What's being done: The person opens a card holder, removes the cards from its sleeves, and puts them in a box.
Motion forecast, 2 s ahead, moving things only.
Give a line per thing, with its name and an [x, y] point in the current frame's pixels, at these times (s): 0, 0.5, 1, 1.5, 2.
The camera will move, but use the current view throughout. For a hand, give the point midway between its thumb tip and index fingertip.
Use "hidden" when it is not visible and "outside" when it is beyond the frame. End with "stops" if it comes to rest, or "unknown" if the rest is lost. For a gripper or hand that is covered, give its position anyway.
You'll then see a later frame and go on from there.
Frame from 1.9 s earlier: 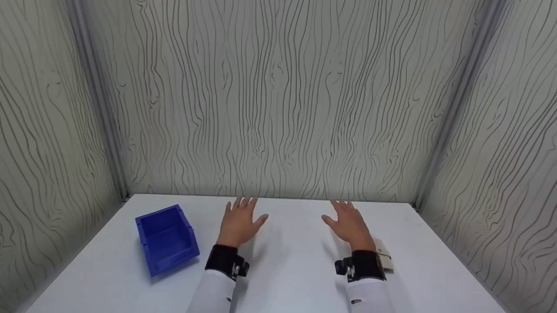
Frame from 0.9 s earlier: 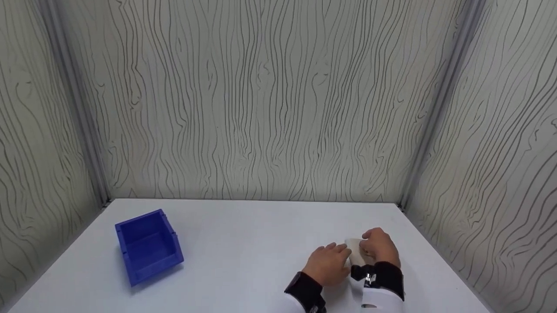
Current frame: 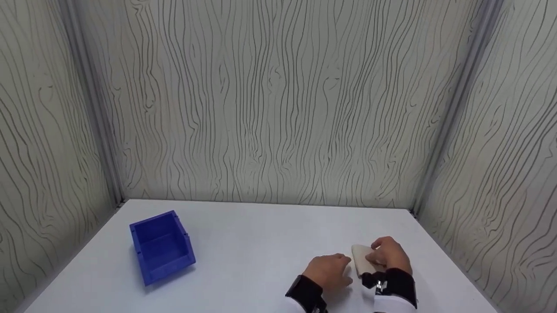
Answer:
beige card holder: [366, 261] [347, 259] [318, 259] [288, 262] [281, 265]
left hand: [357, 279] [340, 270] [313, 256] [283, 253] [279, 260]
right hand: [377, 260] [357, 258] [326, 257] [298, 260] [290, 262]

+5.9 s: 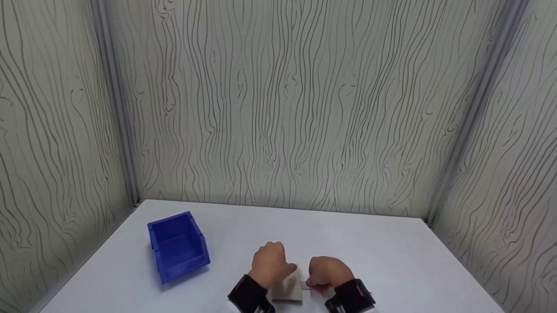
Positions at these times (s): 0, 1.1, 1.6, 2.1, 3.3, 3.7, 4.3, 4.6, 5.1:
beige card holder: [288, 286] [293, 289] [290, 285] [277, 284] stops
left hand: [295, 272] [301, 283] [293, 268] [264, 267] [260, 279] [264, 280] [267, 281] [268, 282] [281, 284]

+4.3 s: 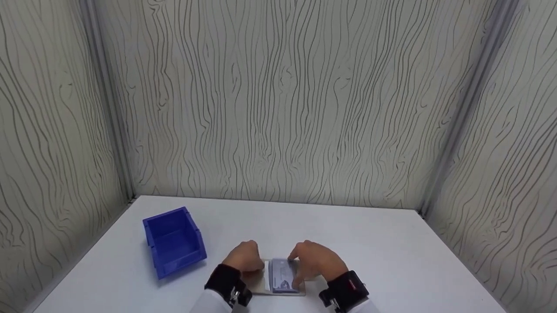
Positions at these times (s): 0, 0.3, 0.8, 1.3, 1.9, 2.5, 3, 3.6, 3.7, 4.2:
left hand: [264, 274] [265, 275] [277, 277] stops

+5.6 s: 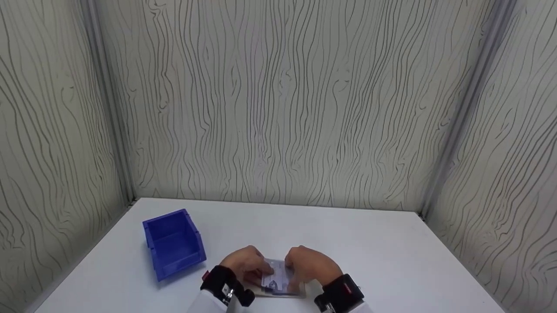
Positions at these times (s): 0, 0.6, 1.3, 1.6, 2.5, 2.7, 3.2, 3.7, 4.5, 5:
pale printed card: [273, 275] [271, 274] [260, 268] [259, 266] [228, 244] [213, 234] [184, 219] [184, 227] hidden hidden
left hand: [278, 278] [274, 276] [266, 272] [265, 270] [237, 246] [222, 239] [187, 226] [181, 233] [188, 241] [190, 243]

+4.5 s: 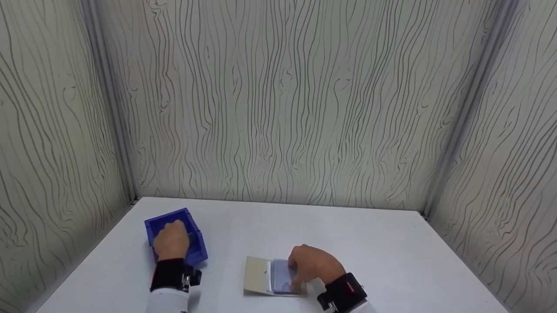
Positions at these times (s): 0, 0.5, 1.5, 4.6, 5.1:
right hand: [300, 287] [299, 287] [300, 288] [296, 275] [286, 265]

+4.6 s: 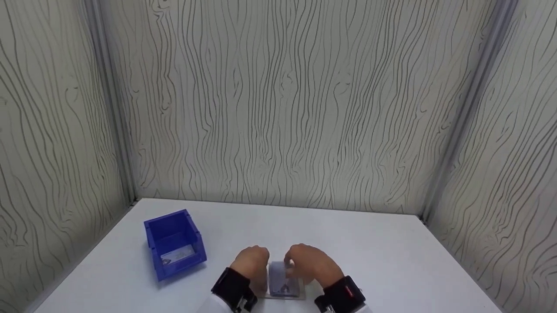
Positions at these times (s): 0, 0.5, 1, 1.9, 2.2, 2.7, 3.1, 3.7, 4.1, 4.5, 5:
right hand: [294, 278] [284, 267] [270, 294] [297, 279] [296, 284] [296, 290] [296, 290] [297, 290] [295, 291] [293, 291] [291, 288]

